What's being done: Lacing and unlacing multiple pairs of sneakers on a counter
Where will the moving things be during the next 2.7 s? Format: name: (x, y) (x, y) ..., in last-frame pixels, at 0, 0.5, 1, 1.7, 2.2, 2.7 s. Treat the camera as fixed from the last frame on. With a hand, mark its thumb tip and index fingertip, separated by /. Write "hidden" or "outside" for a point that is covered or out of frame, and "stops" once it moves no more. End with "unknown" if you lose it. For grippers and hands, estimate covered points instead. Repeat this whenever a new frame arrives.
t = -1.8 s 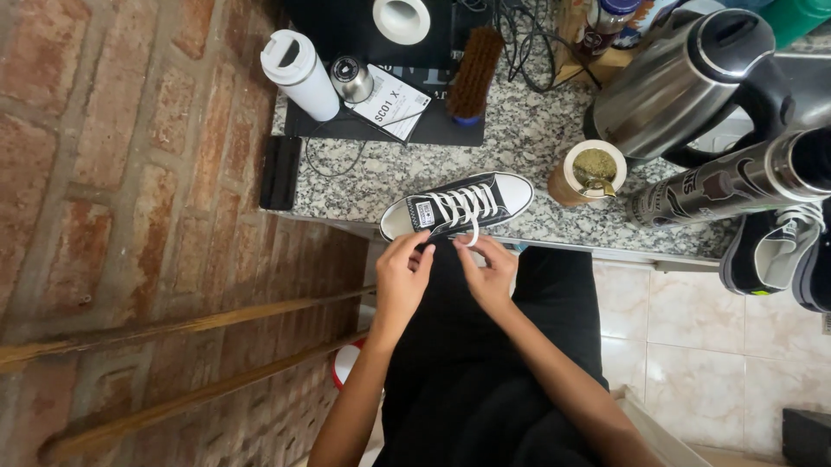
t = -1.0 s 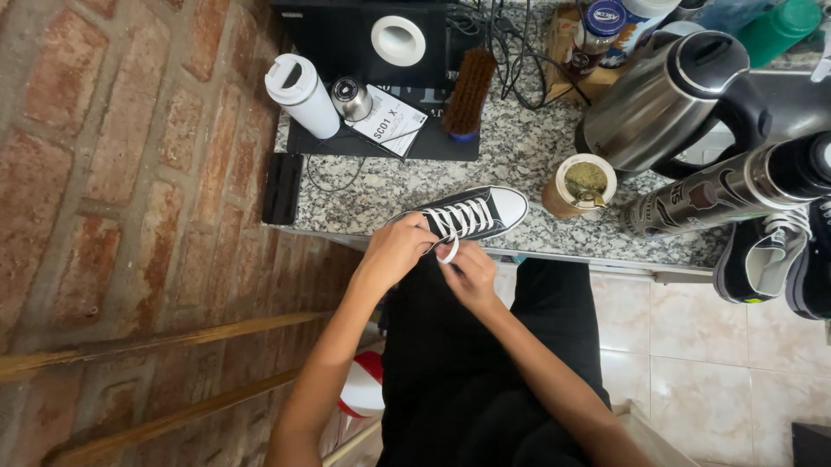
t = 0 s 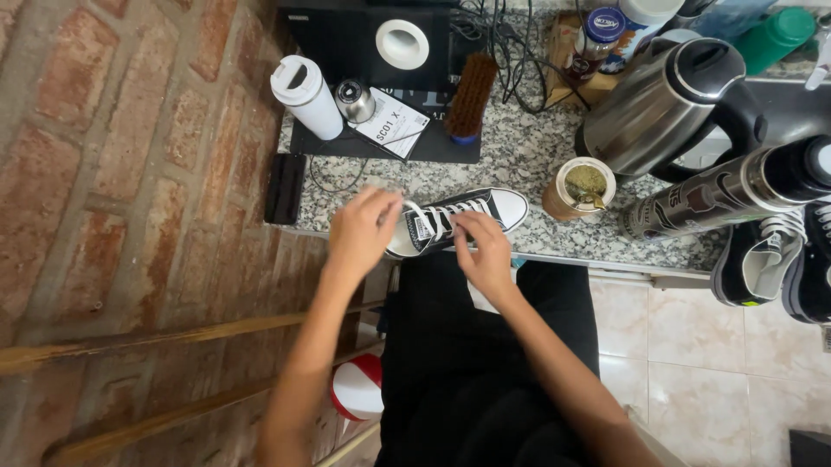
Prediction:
left hand: (402, 206)/(401, 206) (405, 245)/(400, 246) (406, 244)/(399, 242) (404, 224)/(408, 233) (431, 250)/(439, 246) (430, 217)/(432, 234)
right hand: (458, 228)/(451, 218) (424, 231)/(428, 222) (415, 236)/(417, 226) (430, 253)/(427, 232) (426, 247)/(415, 218) (459, 222)/(471, 194)

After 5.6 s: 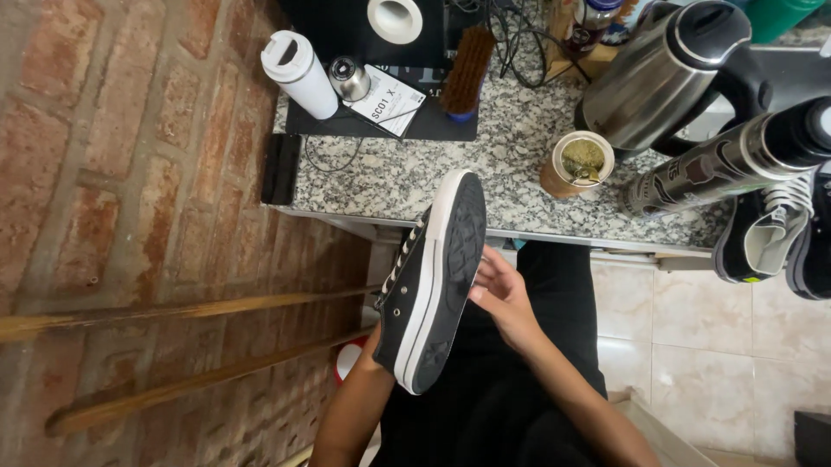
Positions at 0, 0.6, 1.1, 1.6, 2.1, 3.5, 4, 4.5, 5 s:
black low-top sneaker with white laces and white tongue label: hidden (499, 314) (638, 338) (811, 244) outside (805, 213) (812, 203) outside outside
black low-top sneaker with wide white laces: (813, 253) (813, 253) (813, 253) (825, 219) outside outside outside outside outside
black low-top sneaker with yellow heel sticker: (762, 233) (762, 233) (762, 233) (762, 233) (762, 233) (762, 233) (762, 233) (762, 233) (757, 168)
right hand: (468, 291)/(472, 242) (547, 316)/(522, 297) (749, 350)/(676, 303) (818, 314)/outside outside outside outside outside outside

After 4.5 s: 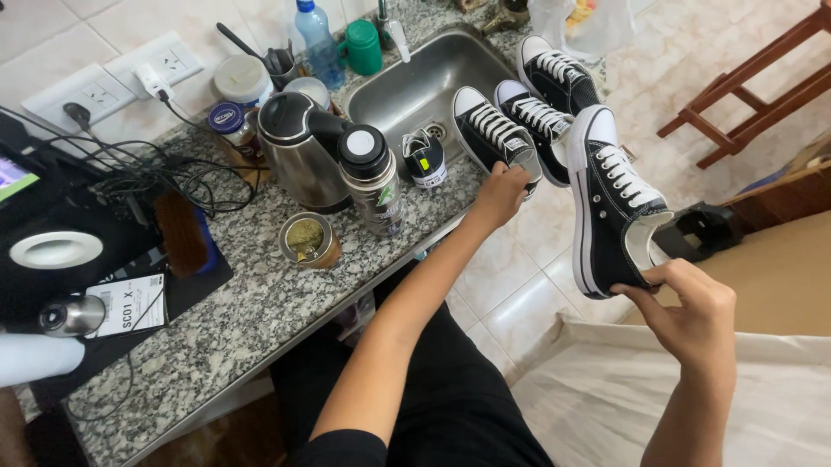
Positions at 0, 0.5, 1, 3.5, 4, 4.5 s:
black low-top sneaker with wide white laces: (617, 204) (620, 214) (607, 227) hidden hidden (261, 298)
black low-top sneaker with yellow heel sticker: (423, 156) (425, 149) (447, 166) (483, 161) stops
small yellow cracker: hidden hidden hidden hidden outside (442, 192)
left hand: (526, 193)/(523, 186) (450, 174)/(422, 147) (502, 220)/(495, 213) unknown
right hand: (617, 283)/(647, 287) (622, 299)/(656, 306) (610, 308)/(641, 314) (554, 51)/(576, 15) (585, 18)/(582, 22) (438, 217)/(435, 202)

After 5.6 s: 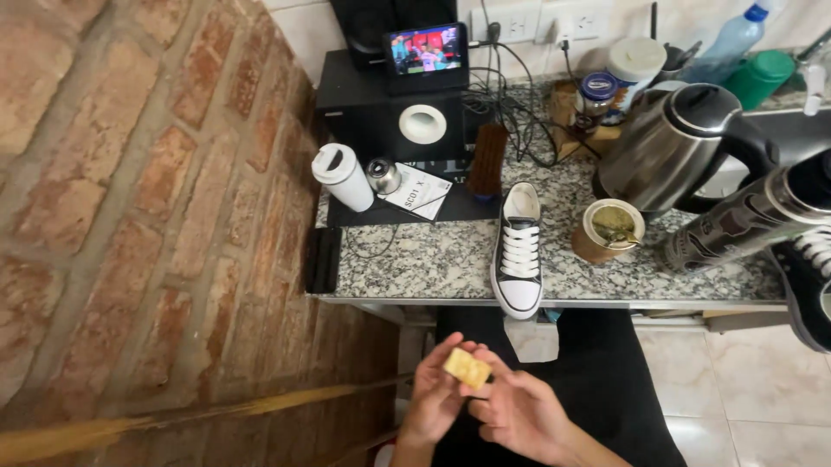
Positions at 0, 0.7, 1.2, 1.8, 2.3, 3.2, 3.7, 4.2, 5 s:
black low-top sneaker with wide white laces: (518, 250) (518, 250) (518, 250) (518, 250) (518, 250) (518, 250) (518, 250) (508, 256) (484, 363)
small yellow cracker: (466, 368) (420, 382) (392, 383) (404, 391) (373, 421) (400, 289) (388, 285) stops
left hand: (449, 377)/(460, 337) (422, 393)/(413, 365) (393, 392)/(389, 365) (401, 397)/(412, 366) (360, 431)/(358, 407) (408, 295)/(392, 293) (429, 346)/(416, 331) (473, 402)/(451, 370) (454, 331)/(487, 321)
right hand: (505, 375)/(476, 357) (425, 408)/(421, 379) (399, 399)/(392, 379) (444, 395)/(427, 381) outside (614, 441)/(640, 391) (556, 343)/(552, 336) (485, 265)/(533, 225) (508, 360)/(510, 318)

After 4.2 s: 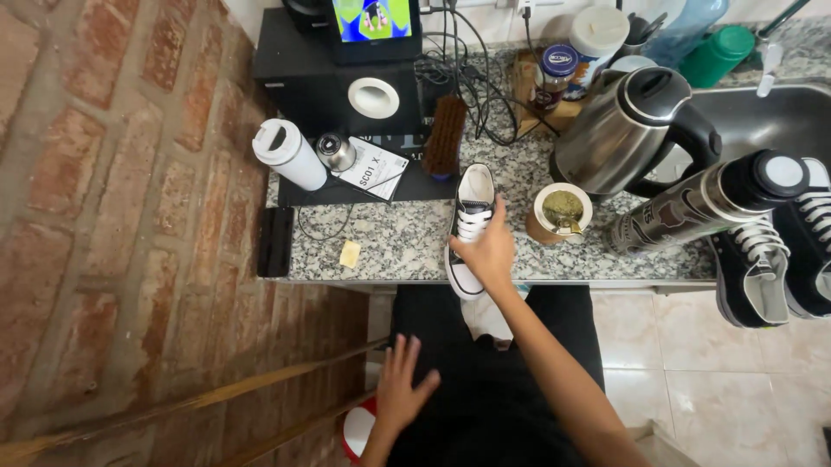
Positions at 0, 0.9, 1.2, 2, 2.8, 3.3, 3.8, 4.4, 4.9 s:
black low-top sneaker with wide white laces: (473, 227) (443, 335) (449, 364) (453, 403) (429, 374) (467, 375) (452, 363) (448, 368) (452, 373)
left hand: (431, 368)/(412, 336) (414, 304)/(448, 293) (422, 327)/(466, 331) (427, 363)/(460, 354) (403, 357)/(430, 342) (467, 362)/(457, 338) (446, 354)/(443, 334) (438, 358)/(436, 335) (442, 359)/(445, 342)
right hand: (449, 236)/(500, 195) (466, 338)/(470, 296) (477, 352)/(472, 343) (495, 421)/(502, 426) (546, 380)/(550, 358) (486, 374)/(488, 362) (483, 365)/(483, 352) (564, 223)/(568, 209) (567, 221)/(567, 211)

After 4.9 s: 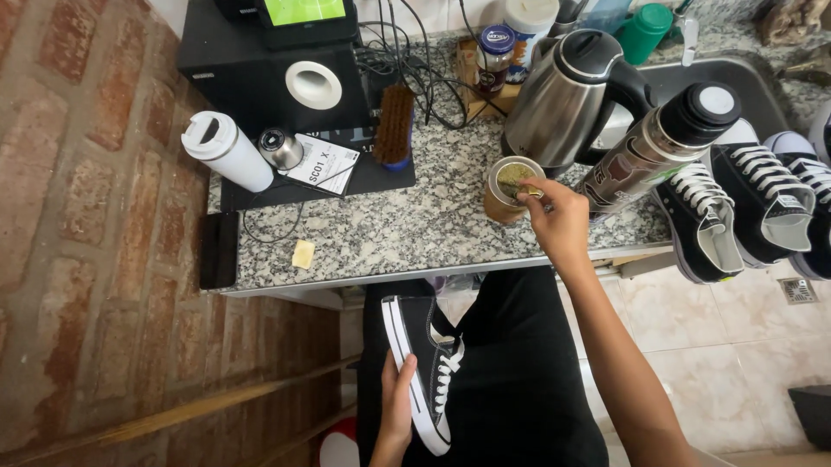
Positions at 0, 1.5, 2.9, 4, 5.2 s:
black low-top sneaker with wide white laces: (423, 371) (426, 371) (425, 336) (403, 355) (409, 362)
left hand: (410, 356)/(413, 339) (413, 355)/(415, 336) (408, 334)/(417, 318) (384, 339)/(413, 327) (385, 348)/(416, 326)
right hand: (522, 194)/(521, 183) (522, 197)/(522, 184) (463, 361)/(462, 351) outside/(429, 459) (462, 438)/(450, 426)

